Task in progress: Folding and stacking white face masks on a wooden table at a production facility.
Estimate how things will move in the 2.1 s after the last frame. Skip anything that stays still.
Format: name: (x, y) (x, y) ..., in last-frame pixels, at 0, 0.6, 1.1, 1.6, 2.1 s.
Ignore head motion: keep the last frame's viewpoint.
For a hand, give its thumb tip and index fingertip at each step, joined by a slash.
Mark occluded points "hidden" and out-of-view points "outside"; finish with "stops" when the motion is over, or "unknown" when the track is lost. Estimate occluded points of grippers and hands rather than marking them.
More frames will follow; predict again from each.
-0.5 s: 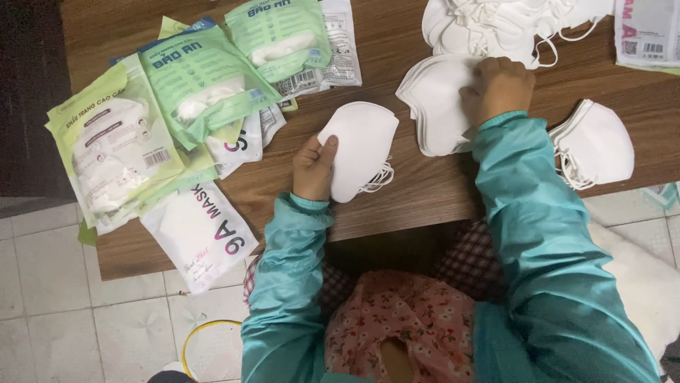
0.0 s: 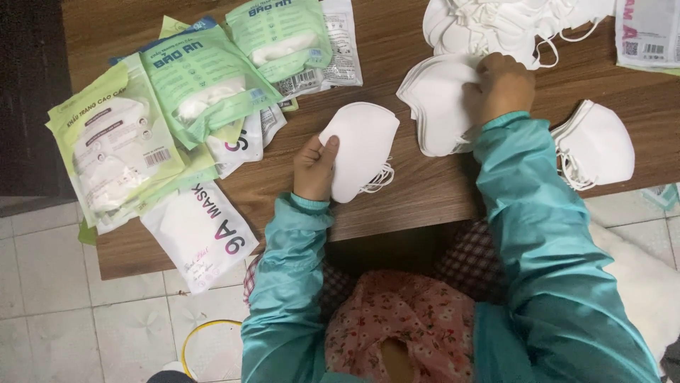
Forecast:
single folded white mask: (446, 101) (447, 107) (442, 88) (373, 152) (371, 155)
right hand: (474, 87)/(482, 71) (473, 87)/(480, 71) (474, 69)/(479, 61) (396, 121)/(399, 119) (379, 138)/(388, 107)

